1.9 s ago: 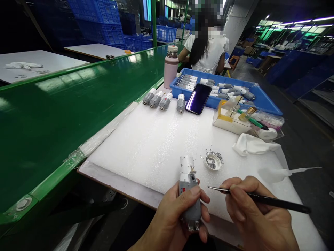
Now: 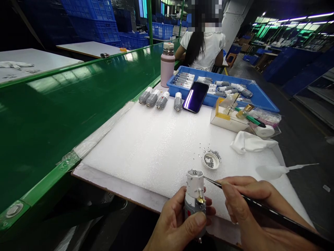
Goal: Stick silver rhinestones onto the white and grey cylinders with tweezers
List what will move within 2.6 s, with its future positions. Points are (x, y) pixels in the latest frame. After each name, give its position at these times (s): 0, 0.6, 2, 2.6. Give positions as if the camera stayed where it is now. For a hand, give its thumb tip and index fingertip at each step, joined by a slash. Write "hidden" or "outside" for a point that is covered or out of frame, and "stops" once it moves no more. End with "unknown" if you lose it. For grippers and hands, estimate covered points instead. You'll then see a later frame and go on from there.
black tweezers: (260, 208) (262, 210) (277, 206) (264, 209)
left hand: (207, 213)/(209, 197) (206, 214)/(206, 193) (204, 208)/(201, 198) (210, 219)/(191, 201)
right hand: (224, 184)/(231, 197) (224, 185)/(232, 200) (245, 189)/(251, 200) (234, 192)/(243, 207)

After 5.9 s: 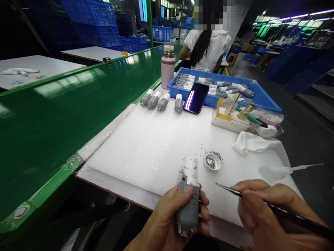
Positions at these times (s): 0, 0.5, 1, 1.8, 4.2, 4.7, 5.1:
white and grey cylinder: (188, 196) (201, 204) (200, 205) (196, 203) (199, 205) (195, 202) (195, 202)
black tweezers: (275, 208) (277, 208) (277, 206) (282, 210) (277, 214) (282, 205) (283, 197)
left hand: (192, 184)/(207, 194) (197, 197)/(211, 193) (196, 201)/(210, 195) (187, 193)/(207, 195) (214, 221)/(201, 201) (209, 219)/(197, 200) (212, 220)/(200, 202)
right hand: (243, 191)/(252, 210) (242, 186)/(249, 202) (240, 187)/(248, 200) (242, 189)/(249, 201) (239, 190)/(246, 209) (237, 188)/(245, 207) (231, 182)/(238, 198)

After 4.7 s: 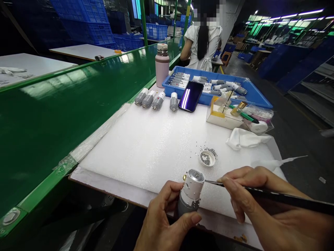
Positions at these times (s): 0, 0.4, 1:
black tweezers: (269, 195) (270, 187) (267, 200)
right hand: (228, 181)/(236, 199) (223, 176)/(229, 192) (229, 188)/(235, 202)

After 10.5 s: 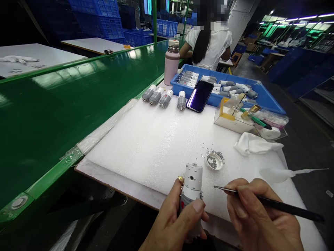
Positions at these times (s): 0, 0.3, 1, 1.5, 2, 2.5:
left hand: (203, 197)/(199, 188) (210, 202)/(188, 183) (213, 204)/(191, 181) (209, 203)/(195, 184) (213, 217)/(195, 189) (207, 199)/(192, 184)
right hand: (240, 190)/(240, 199) (237, 188)/(243, 200) (234, 184)/(240, 199) (231, 184)/(236, 196) (232, 183)/(238, 197) (229, 182)/(234, 192)

